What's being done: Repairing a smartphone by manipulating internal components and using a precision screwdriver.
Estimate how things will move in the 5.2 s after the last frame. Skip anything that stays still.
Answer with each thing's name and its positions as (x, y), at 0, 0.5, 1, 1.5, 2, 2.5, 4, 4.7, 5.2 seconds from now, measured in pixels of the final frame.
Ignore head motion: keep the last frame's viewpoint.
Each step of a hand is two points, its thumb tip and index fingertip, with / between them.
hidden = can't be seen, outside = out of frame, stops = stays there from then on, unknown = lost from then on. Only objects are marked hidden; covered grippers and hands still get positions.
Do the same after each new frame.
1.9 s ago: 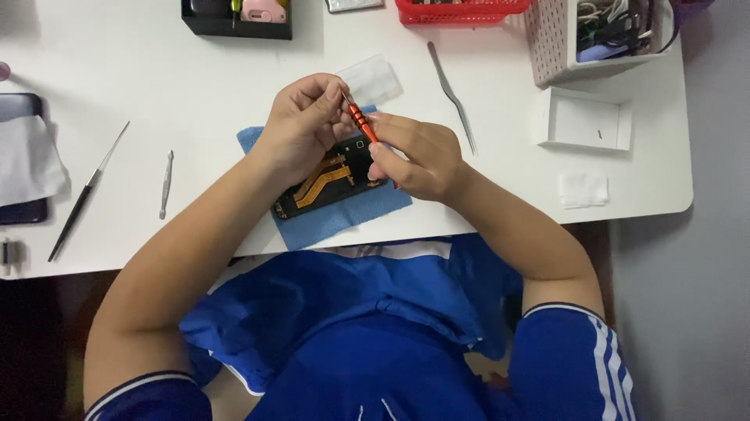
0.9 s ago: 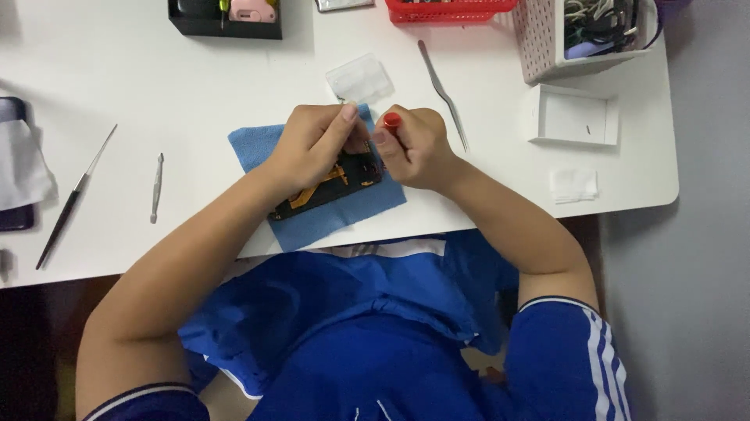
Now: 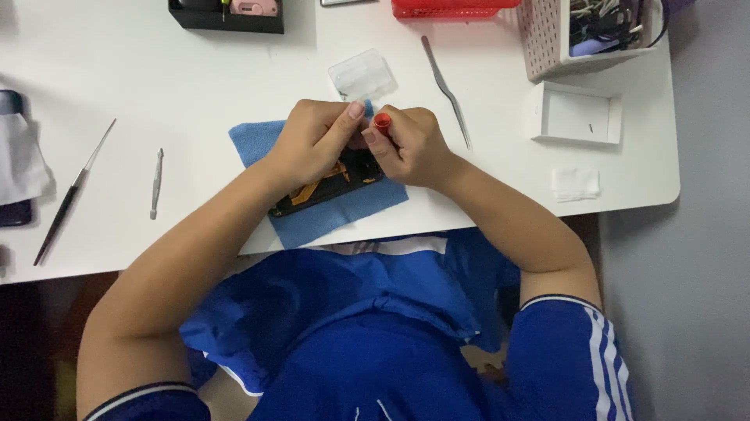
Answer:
red precision screwdriver: (381, 124) (380, 129) (377, 133) (373, 148) (387, 148) (382, 156) (392, 157) stops
left hand: (357, 101)/(356, 146) (357, 103)/(357, 147) (355, 134)/(361, 148) (384, 185)/(360, 162) (390, 166)/(365, 158) (387, 174)/(382, 164) (395, 183)/(382, 160) (385, 174)/(392, 164) (389, 182)/(388, 169)
right hand: (371, 124)/(381, 144) (368, 132)/(377, 147) (365, 136)/(380, 151) (359, 154)/(374, 158) (369, 152)/(362, 150) (380, 151)/(373, 136) (390, 154)/(380, 144) (396, 151)/(380, 143) (392, 156)/(378, 147)

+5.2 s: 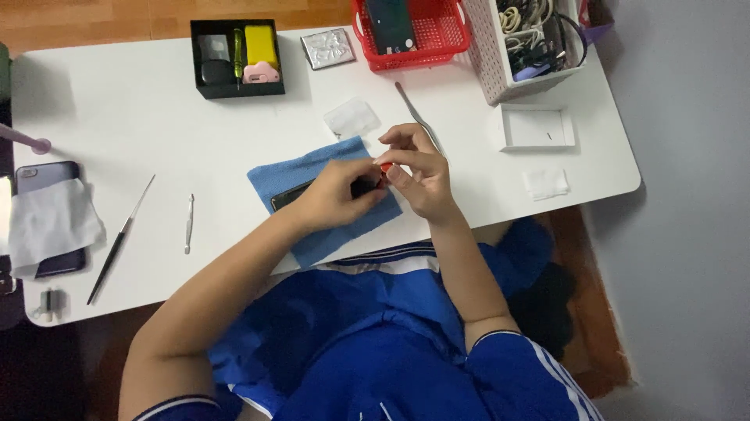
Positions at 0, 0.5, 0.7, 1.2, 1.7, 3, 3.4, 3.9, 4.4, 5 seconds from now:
red precision screwdriver: (386, 172) (385, 172) (384, 172) (384, 174) (383, 173) (386, 162) (375, 100) (364, 109) (366, 108) (372, 106)
left hand: (387, 195)/(384, 184) (392, 200)/(381, 178) (384, 191)/(385, 185) (385, 196)/(382, 191) (386, 193)/(387, 185) (380, 190)/(375, 182) (329, 138)/(315, 144) (325, 134)/(311, 140) (327, 135)/(318, 135) (347, 143)/(338, 137)
right hand: (386, 168)/(374, 163) (388, 169)/(374, 165) (385, 170)/(373, 166) (385, 173)/(371, 167) (387, 167)/(372, 162) (374, 168)/(376, 168) (374, 81)/(375, 83) (366, 94)/(368, 94) (370, 90)/(371, 91) (376, 86)/(375, 87)

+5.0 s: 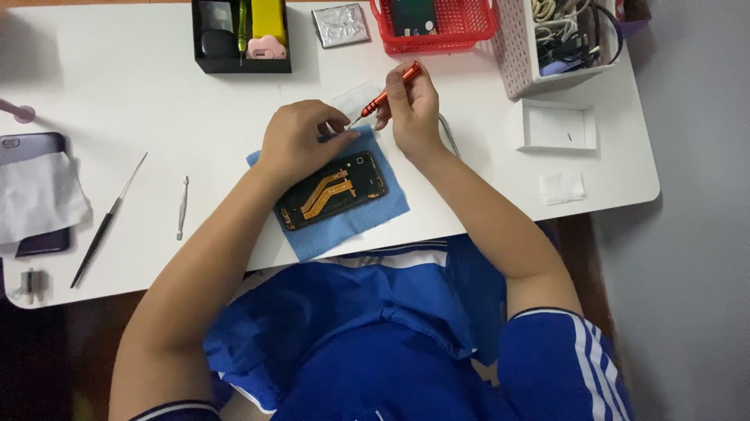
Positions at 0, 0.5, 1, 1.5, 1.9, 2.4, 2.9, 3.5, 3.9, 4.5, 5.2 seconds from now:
left hand: (355, 134)/(346, 126) (357, 138)/(349, 127) (338, 142)/(330, 125) (312, 138)/(309, 122) (314, 118)/(310, 114) (327, 112)/(324, 115) (308, 104)/(306, 95) (312, 116)/(309, 115) (316, 109)/(315, 112) (311, 120)/(305, 116) (341, 103)/(340, 106)
right hand: (391, 74)/(389, 74) (391, 75)/(389, 79) (395, 72)/(393, 77) (397, 69)/(395, 79) (396, 70)/(393, 78) (398, 70)/(395, 76) (402, 67)/(397, 76) stops

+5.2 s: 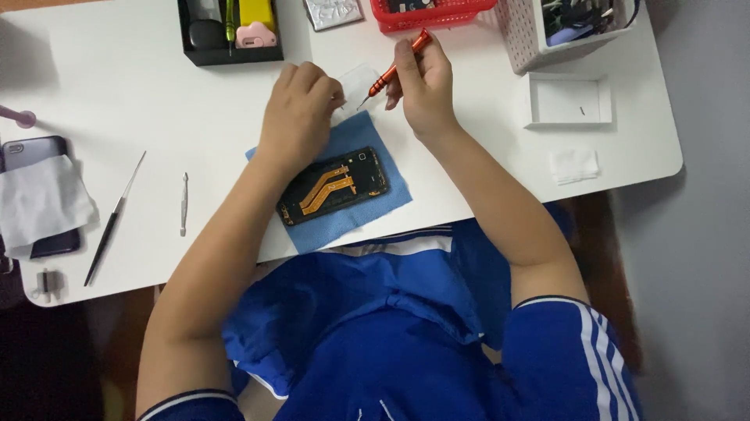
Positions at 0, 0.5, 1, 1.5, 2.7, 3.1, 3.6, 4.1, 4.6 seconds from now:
red precision screwdriver: (391, 72) (393, 70) (394, 72) (392, 76) (391, 76) (393, 75) (406, 94) (400, 112) (394, 111)
left hand: (334, 89)/(333, 93) (342, 95)/(337, 91) (354, 152)/(338, 140) (359, 155)/(344, 140) (355, 152)/(340, 138) (357, 151)/(340, 138) (356, 147)/(341, 136) (354, 143)/(341, 137) (333, 141)/(335, 135)
right hand: (399, 44)/(396, 48) (397, 40)/(396, 46) (409, 32)/(405, 52) (404, 32)/(400, 50) (403, 31)/(399, 52) (406, 30)/(401, 53) (415, 64)/(411, 79) (411, 82)/(404, 95) (402, 83)/(401, 96)

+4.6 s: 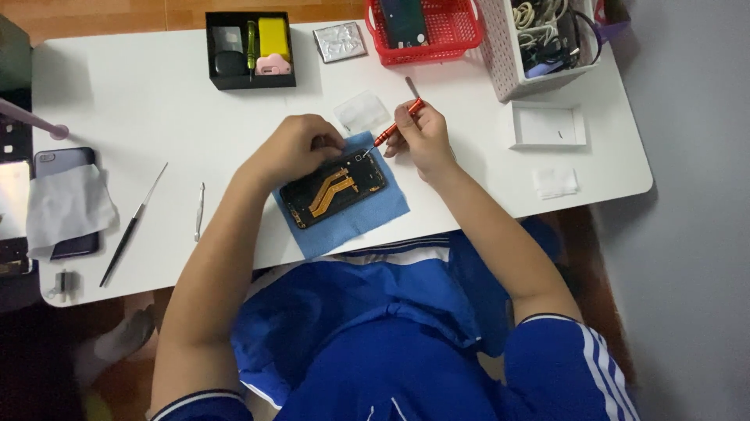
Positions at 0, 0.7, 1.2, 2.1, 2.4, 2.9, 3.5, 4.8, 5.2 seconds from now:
red precision screwdriver: (393, 129) (376, 134) (374, 135) (385, 129) (379, 133) (376, 136) (375, 137) (350, 130) (352, 127)
left hand: (337, 154)/(340, 149) (324, 151)/(326, 144) (325, 152)/(326, 145) (339, 160)/(333, 149) (335, 153)/(332, 146) (332, 157)/(332, 147) (331, 156)/(331, 148) (361, 155)/(356, 126) (364, 159)/(352, 128)
right hand: (400, 104)/(398, 116) (377, 118)/(381, 123) (377, 119)/(381, 124) (393, 108)/(394, 118) (385, 114)/(386, 121) (379, 120)/(382, 124) (374, 124)/(379, 128) (329, 124)/(321, 108) (334, 121)/(324, 106)

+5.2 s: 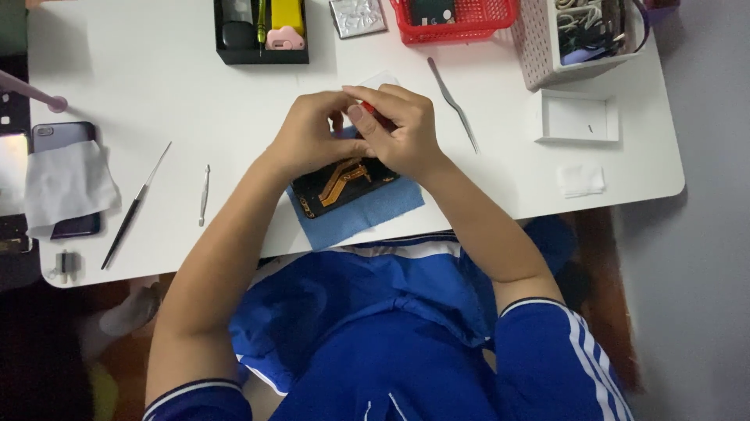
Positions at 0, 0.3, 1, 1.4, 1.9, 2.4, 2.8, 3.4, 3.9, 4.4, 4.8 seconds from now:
red precision screwdriver: (373, 112) (373, 110) (374, 109) (377, 108) (378, 108) (379, 107) (379, 107) (377, 108) (378, 110) (382, 105) (400, 81)
left hand: (382, 147)/(371, 112) (372, 143)/(375, 92) (366, 142)/(371, 129) (372, 141)/(367, 124) (364, 141)/(371, 132) (369, 147)/(375, 134) (370, 139)/(379, 123) (376, 142)/(363, 123) (370, 145)/(362, 129) (377, 143)/(371, 132) (355, 124)/(334, 124)
right hand: (353, 105)/(342, 88) (354, 103)/(341, 86) (356, 103)/(346, 86) (359, 101)/(346, 86) (360, 99)/(347, 87) (360, 97)/(344, 88) (361, 97)/(345, 89) (359, 99)/(344, 89) (358, 102)/(345, 91) (358, 101)/(361, 105) (404, 60)/(406, 70)

